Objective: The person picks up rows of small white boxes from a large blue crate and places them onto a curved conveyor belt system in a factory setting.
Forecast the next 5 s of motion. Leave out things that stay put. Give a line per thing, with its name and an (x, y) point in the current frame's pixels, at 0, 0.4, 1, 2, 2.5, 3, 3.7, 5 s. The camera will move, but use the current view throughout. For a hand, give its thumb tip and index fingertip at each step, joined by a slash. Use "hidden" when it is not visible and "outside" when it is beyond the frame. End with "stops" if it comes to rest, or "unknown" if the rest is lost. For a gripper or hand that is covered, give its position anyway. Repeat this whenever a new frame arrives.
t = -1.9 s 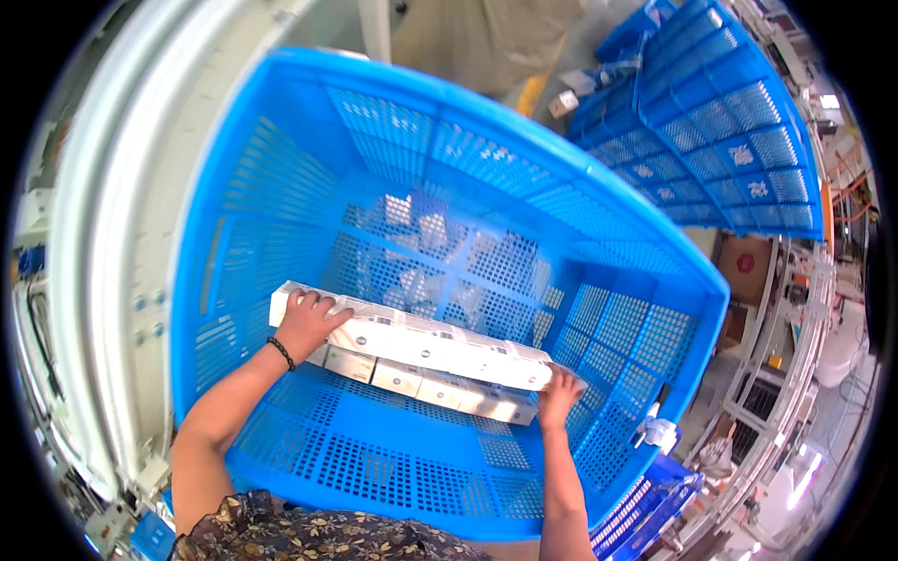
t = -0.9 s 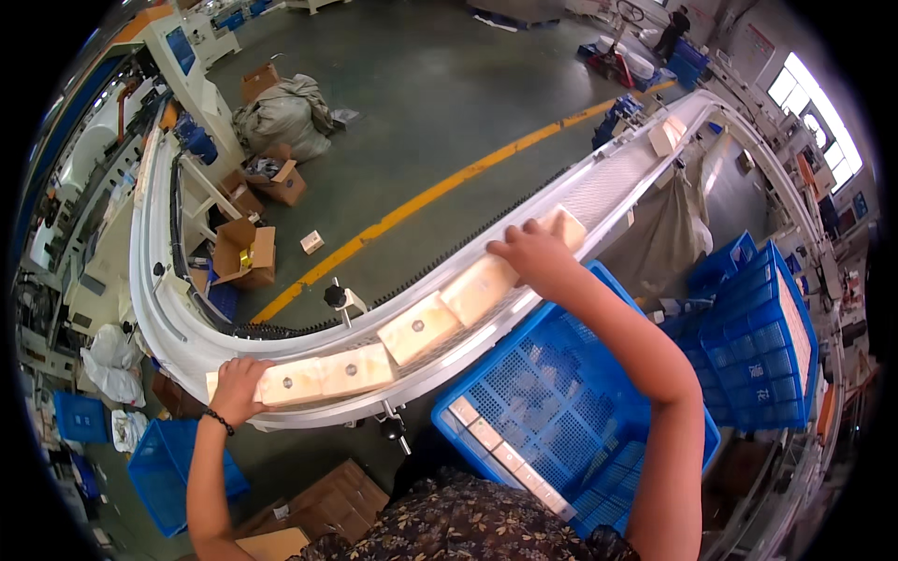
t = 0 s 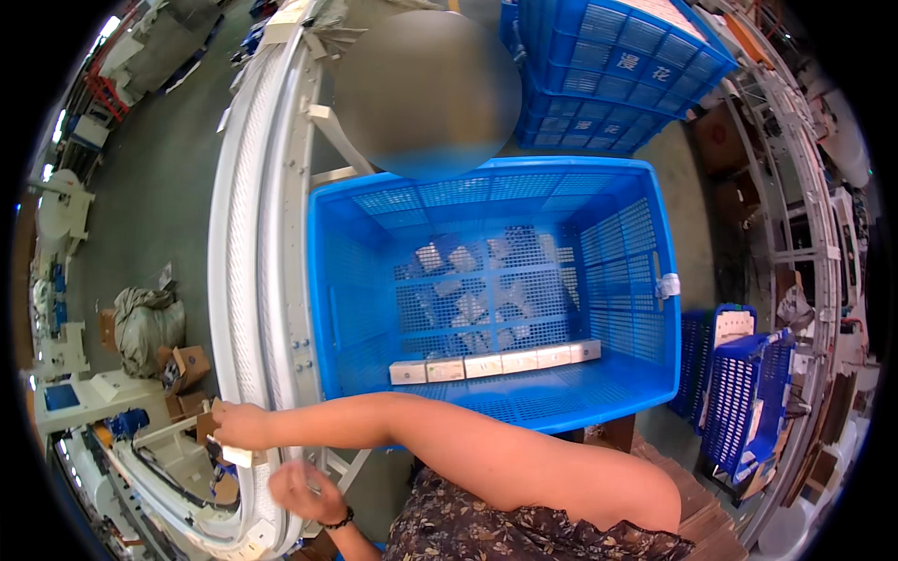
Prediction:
row of white tissue packs: (498, 363) (498, 363) (496, 362) (487, 371) (491, 371) (495, 370) (528, 309) (289, 397)
left hand: (297, 465)/(280, 467) (278, 478)/(244, 465) (425, 376)/(429, 358) (438, 376)/(447, 360) (432, 375)/(438, 365) (418, 392)/(432, 369) (427, 360)/(431, 329) (288, 523)/(264, 512)
right hand: (230, 438)/(230, 435) (357, 390)/(336, 388) (585, 357)/(573, 345) (583, 366)/(578, 349) (591, 366)/(578, 345) (568, 371)/(561, 345) (641, 299)/(626, 266) (324, 380)/(263, 375)

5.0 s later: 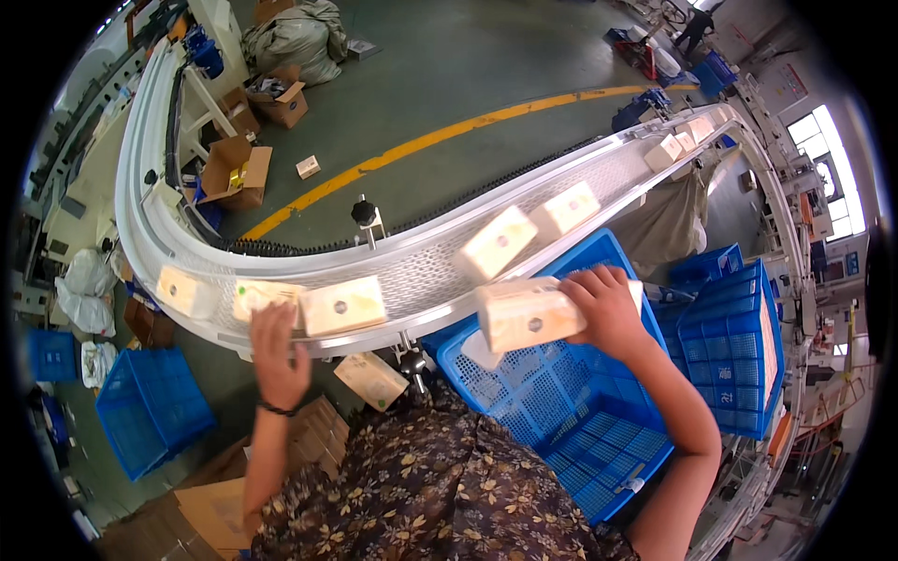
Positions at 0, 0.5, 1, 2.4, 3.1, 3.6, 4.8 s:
row of white tissue packs: (540, 313) (586, 309) hidden hidden hidden hidden hidden
small white tissue pack: (481, 351) (481, 351) (481, 351) (481, 351) (582, 344) (693, 392) (586, 374)
small white tissue pack: (370, 380) (377, 376) (361, 387) (536, 252) (533, 219) (506, 233) hidden
left hand: (294, 345)/(297, 312) (352, 388)/(364, 366) (343, 400)/(339, 377) (512, 257)/(527, 208) (505, 238)/(500, 198) (483, 258)/(488, 216) (530, 393)/(550, 320)
right hand: (570, 337)/(561, 286) (596, 343)/(615, 299) (407, 313)/(369, 248) (510, 397)/(521, 389) (506, 349)/(529, 350) (550, 367)/(560, 356) (576, 422)/(629, 358)

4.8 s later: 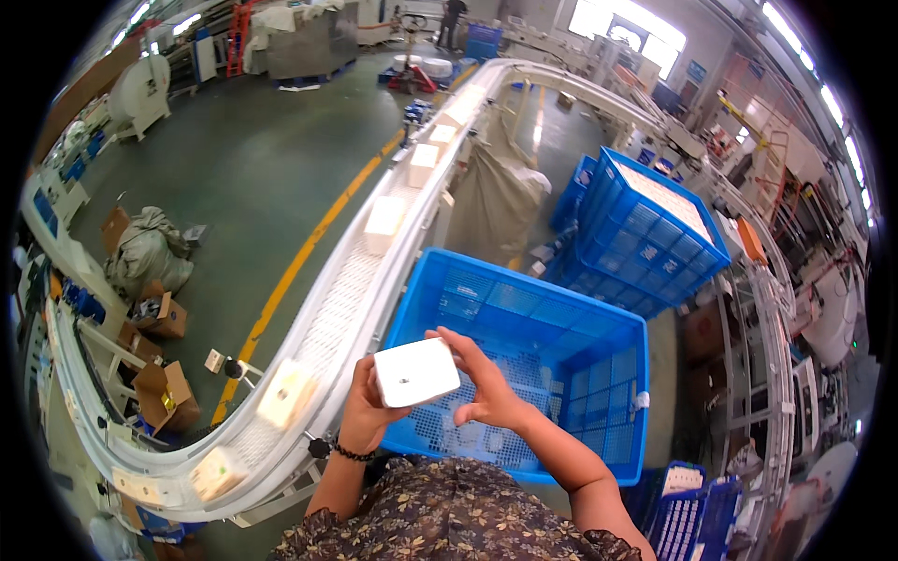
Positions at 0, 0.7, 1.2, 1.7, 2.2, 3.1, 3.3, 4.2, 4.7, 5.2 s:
small white tissue pack: (417, 372) (473, 372) (436, 373) (450, 400) (455, 414) (594, 269) (543, 290) hidden hidden hidden
large blue plastic crate: (512, 372) (512, 372) (512, 372) (512, 372) (512, 372) (512, 372) (512, 372) (503, 399) (509, 405) (493, 392)
left hand: (411, 415)/(385, 354) (477, 396)/(440, 349) (411, 381)/(419, 360) (432, 380)/(437, 373) (445, 409)/(451, 389) (485, 500)/(473, 496) (490, 518)/(475, 514) (396, 473)/(395, 486) (422, 458)/(415, 447) (443, 442)/(441, 433)
right hand: (436, 412)/(439, 335) (506, 383)/(494, 366) (481, 382)/(487, 377) (451, 417)/(465, 377) (447, 434)/(468, 399) (594, 286)/(611, 266) (550, 303)/(559, 284) (637, 457)/(661, 443) (615, 480)/(629, 489) (619, 468)/(628, 468)

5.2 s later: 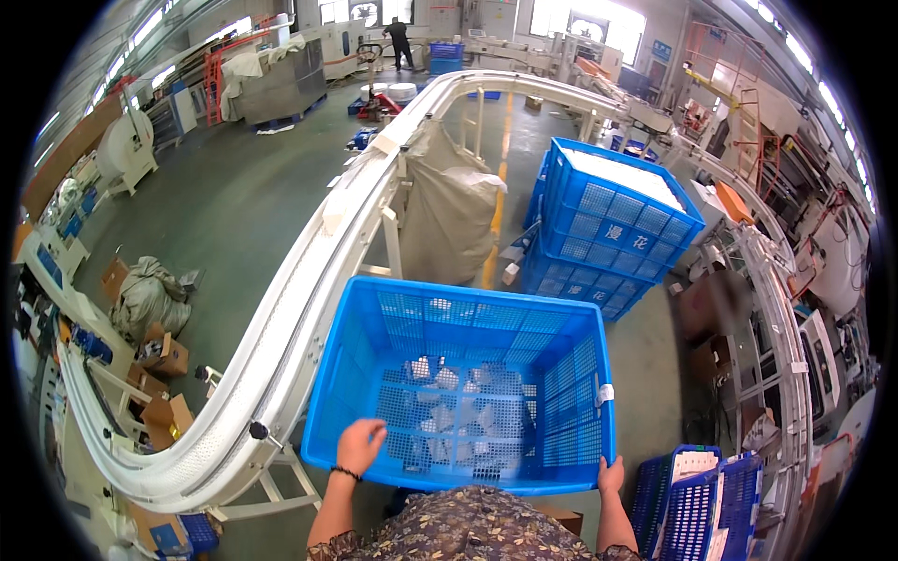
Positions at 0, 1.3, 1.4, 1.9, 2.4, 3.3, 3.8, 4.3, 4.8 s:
large blue plastic crate: (463, 393) (465, 393) (468, 394) (494, 408) (535, 407) (600, 368) (674, 350) (662, 375) (640, 364)
left hand: (383, 433)/(382, 425) (227, 397)/(202, 380) (278, 418)/(261, 406) (428, 452)/(423, 454) (447, 453)/(446, 458) (504, 457)/(497, 448) (644, 361)/(630, 349) (612, 408)/(608, 400) unknown
right hand: (602, 459)/(614, 457) (600, 461)/(608, 464) (601, 467)/(609, 469) (572, 490)/(593, 474) (608, 435)/(610, 434) (662, 439)/(662, 442) (674, 455)/(674, 455) (611, 446)/(610, 444) (525, 414)/(518, 407)

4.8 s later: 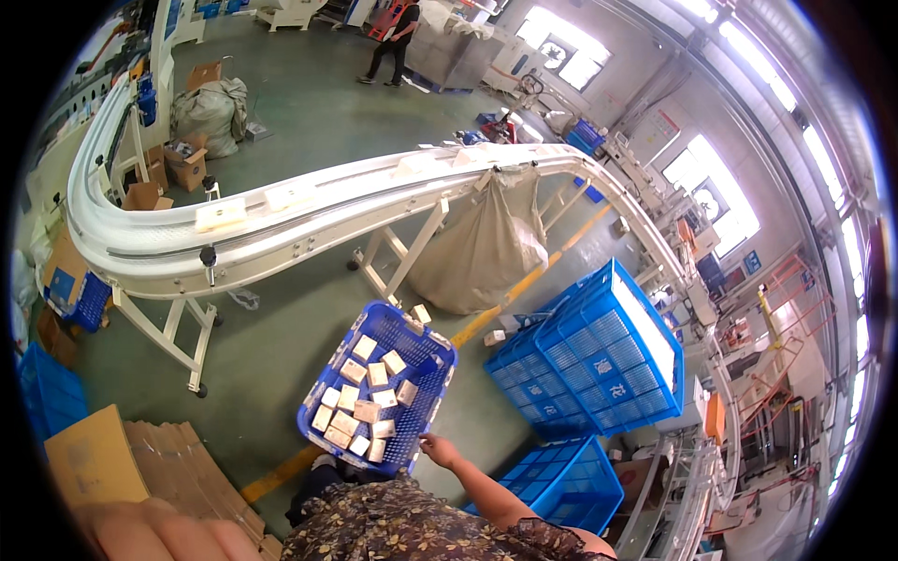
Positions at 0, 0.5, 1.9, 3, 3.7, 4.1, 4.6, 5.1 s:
right hand: (417, 448)/(416, 439) (424, 474)/(425, 469) (341, 463)/(348, 464) (354, 471)/(361, 470) (347, 488)/(353, 487) (354, 477)/(360, 475) (351, 483)/(355, 482) (357, 467)/(363, 465)

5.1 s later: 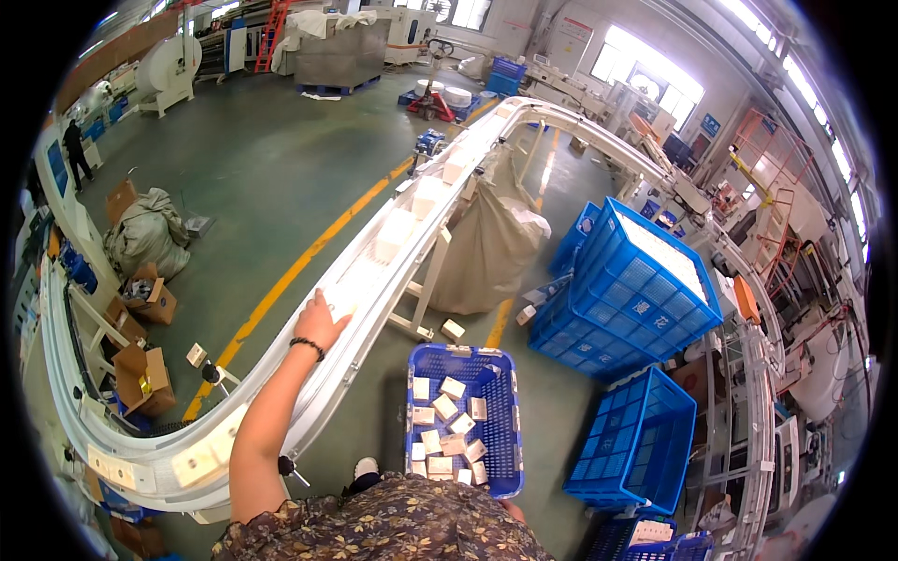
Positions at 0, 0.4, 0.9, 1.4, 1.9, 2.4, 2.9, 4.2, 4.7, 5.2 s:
left hand: (352, 319)/(323, 288) (336, 352)/(322, 314) (345, 343)/(314, 319) (355, 332)/(334, 302) (326, 351)/(308, 321) (303, 398)/(284, 368) (557, 502)/(561, 481) (608, 268)/(604, 265) (611, 244)/(598, 240) (621, 252)/(615, 250)
right hand: (491, 508)/(493, 502) (490, 513)/(492, 506) (491, 507)/(493, 501) (498, 522)/(498, 512) (492, 524)/(492, 517) (502, 522)/(504, 518) (554, 548)/(552, 546) (741, 324)/(743, 321) (719, 314)/(720, 316) (708, 299)/(707, 303)

